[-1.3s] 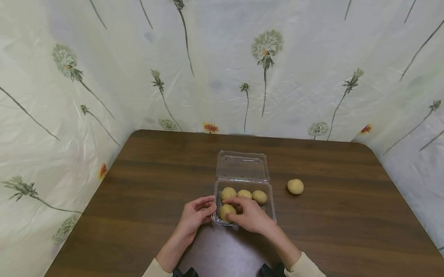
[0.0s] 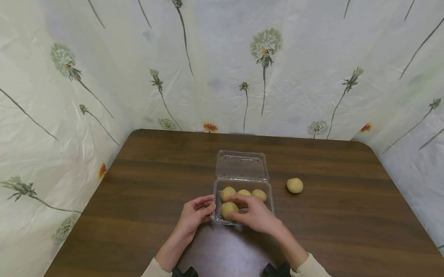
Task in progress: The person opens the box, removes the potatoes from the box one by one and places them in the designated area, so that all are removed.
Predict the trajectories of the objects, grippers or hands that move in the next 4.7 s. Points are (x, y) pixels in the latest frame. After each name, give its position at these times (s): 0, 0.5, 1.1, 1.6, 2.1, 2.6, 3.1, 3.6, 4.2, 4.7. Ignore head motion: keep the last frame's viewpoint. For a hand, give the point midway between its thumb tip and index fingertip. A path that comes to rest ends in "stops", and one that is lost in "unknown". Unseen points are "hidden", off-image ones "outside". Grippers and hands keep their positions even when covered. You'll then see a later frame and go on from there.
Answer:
yellow potato: (230, 211) (234, 210) (240, 210) (242, 210) (244, 211) (249, 211) (254, 212) (260, 213) (268, 210) (278, 208)
right hand: (234, 205) (239, 203) (244, 204) (247, 204) (250, 205) (255, 205) (261, 206) (266, 207) (275, 205) (284, 203)

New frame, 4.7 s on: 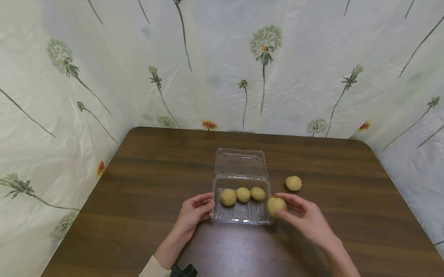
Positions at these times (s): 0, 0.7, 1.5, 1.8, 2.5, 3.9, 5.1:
yellow potato: (277, 206) (286, 207) (294, 206) (299, 205) (304, 202) (311, 195) (311, 188)
right hand: (283, 201) (291, 200) (300, 200) (304, 199) (310, 196) (317, 188) (317, 181)

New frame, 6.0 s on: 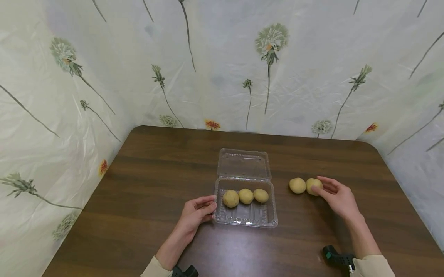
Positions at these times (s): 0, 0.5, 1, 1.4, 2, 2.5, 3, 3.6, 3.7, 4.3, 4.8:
right hand: (321, 179) (321, 179) (321, 179) (321, 179) (323, 179) (325, 179) (330, 181) (333, 188) (332, 189) (322, 194) (314, 196)

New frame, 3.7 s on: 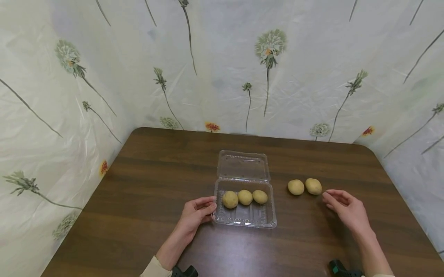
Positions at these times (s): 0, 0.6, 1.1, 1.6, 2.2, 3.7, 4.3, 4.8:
right hand: (330, 191) (320, 195) (312, 197) (306, 198) (296, 198) (281, 194) (275, 193) (271, 193)

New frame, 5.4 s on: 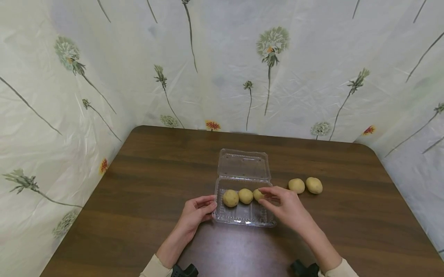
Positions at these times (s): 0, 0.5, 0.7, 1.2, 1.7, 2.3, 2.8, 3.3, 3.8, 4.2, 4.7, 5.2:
yellow potato: (259, 195) (259, 195) (259, 195) (260, 194) (259, 194) (259, 196) (260, 199) (263, 198) (268, 198) (271, 199) (275, 199) (278, 200)
right hand: (266, 194) (264, 193) (264, 193) (264, 195) (264, 195) (263, 193) (266, 194) (269, 193) (275, 193) (278, 193) (282, 194) (286, 194)

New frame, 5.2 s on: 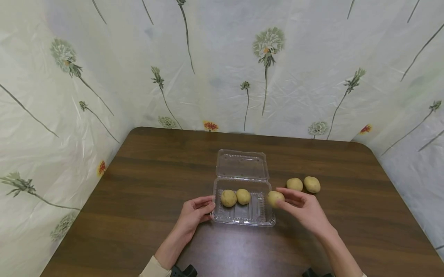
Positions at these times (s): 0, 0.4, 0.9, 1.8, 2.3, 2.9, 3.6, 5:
yellow potato: (275, 199) (279, 200) (283, 201) (291, 204) (295, 203) (295, 203) (295, 202) (296, 198)
right hand: (283, 193) (286, 194) (290, 195) (299, 197) (303, 196) (302, 197) (304, 195) (305, 192)

